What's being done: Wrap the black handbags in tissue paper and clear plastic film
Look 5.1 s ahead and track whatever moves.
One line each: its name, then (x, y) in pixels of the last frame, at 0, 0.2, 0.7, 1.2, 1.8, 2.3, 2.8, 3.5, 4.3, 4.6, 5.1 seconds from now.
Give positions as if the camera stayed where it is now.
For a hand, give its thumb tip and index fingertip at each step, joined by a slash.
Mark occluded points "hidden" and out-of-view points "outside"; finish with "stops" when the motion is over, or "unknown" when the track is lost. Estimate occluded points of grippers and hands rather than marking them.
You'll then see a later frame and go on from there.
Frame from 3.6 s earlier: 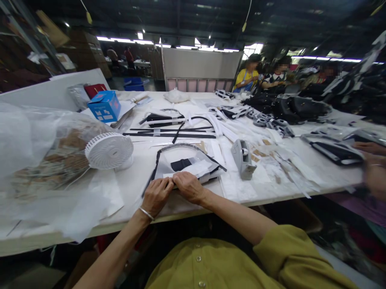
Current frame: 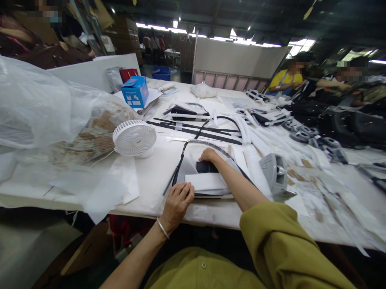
black handbag wrapped in tissue paper: (208, 177) (207, 177) (205, 176) (205, 176) (209, 175) (207, 176) (208, 174) (212, 173) (216, 175) stops
left hand: (190, 195)/(195, 189) (189, 195)/(195, 189) (190, 196)/(195, 189) (189, 195)/(195, 189) (190, 196)/(195, 190) (190, 196)/(195, 190) (194, 194)/(199, 187) (197, 192)/(202, 186) (195, 191)/(198, 180) (197, 192)/(201, 183) (197, 193)/(202, 185)
right hand: (201, 160)/(202, 158) (197, 155)/(197, 155) (195, 163)/(193, 151) (190, 164)/(191, 162) (177, 169)/(186, 164) (189, 153)/(191, 159) (202, 157)/(201, 155) (195, 144)/(197, 138) (201, 185)/(196, 185) (202, 186)/(198, 188) (216, 224)/(206, 217)

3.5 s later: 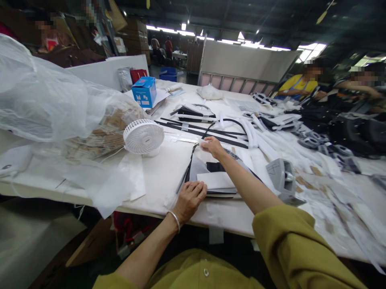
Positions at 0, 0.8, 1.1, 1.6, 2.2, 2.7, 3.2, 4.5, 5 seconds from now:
black handbag wrapped in tissue paper: (218, 175) (222, 178) (224, 178) (223, 178) (223, 178) (225, 178) (223, 181) (226, 179) (226, 178)
small piece of tissue paper: (216, 235) (216, 235) (216, 235) (216, 235) (209, 184) hidden hidden hidden hidden
left hand: (203, 193)/(208, 187) (201, 193)/(205, 182) (203, 193)/(207, 184) (202, 194)/(208, 186) (199, 195)/(208, 187) (201, 193)/(211, 186) (207, 188)/(205, 190) (215, 199)/(216, 189) (214, 197)/(217, 189)
right hand: (201, 145)/(203, 140) (207, 186)/(202, 186) (208, 188)/(204, 189) (221, 227)/(211, 220) (210, 183)/(206, 183) (209, 221)/(202, 222) (207, 176)/(208, 180) (208, 175)/(210, 175) (306, 181)/(306, 187)

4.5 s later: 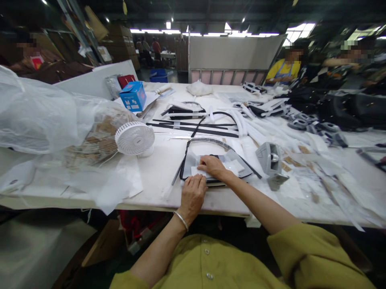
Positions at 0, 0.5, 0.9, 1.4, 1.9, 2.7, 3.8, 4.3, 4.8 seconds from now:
strip of clear tape: hidden hidden hidden (282, 183) (236, 168) (194, 169) (199, 169) (204, 176) (204, 176)
left hand: (206, 186)/(206, 177) (204, 184)/(206, 177) (204, 184)/(206, 177) (203, 185)/(207, 177) (202, 185)/(207, 178) (200, 186)/(206, 177) (201, 182)/(204, 175) (196, 162)/(197, 161) (196, 159)/(193, 162)
right hand: (200, 166)/(201, 166) (287, 158)/(288, 164) (278, 163)/(278, 167) (285, 180)/(286, 185) (247, 172)/(248, 176) (200, 175)/(199, 167) (197, 162)/(197, 153) (198, 162)/(198, 152) (200, 162)/(201, 152)

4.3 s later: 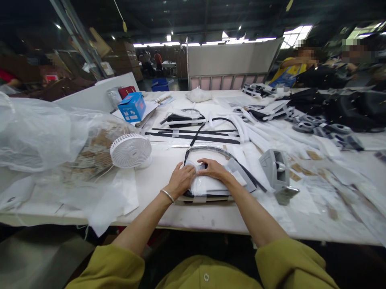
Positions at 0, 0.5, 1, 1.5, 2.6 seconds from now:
left hand: (195, 174)/(196, 173) (195, 170)/(192, 173) (193, 166)/(189, 172) (194, 168)/(189, 173) (205, 182)/(200, 168)
right hand: (197, 174)/(197, 162) (199, 173)/(200, 163) (198, 176)/(200, 169) (199, 176)/(200, 170) (220, 186)/(217, 173)

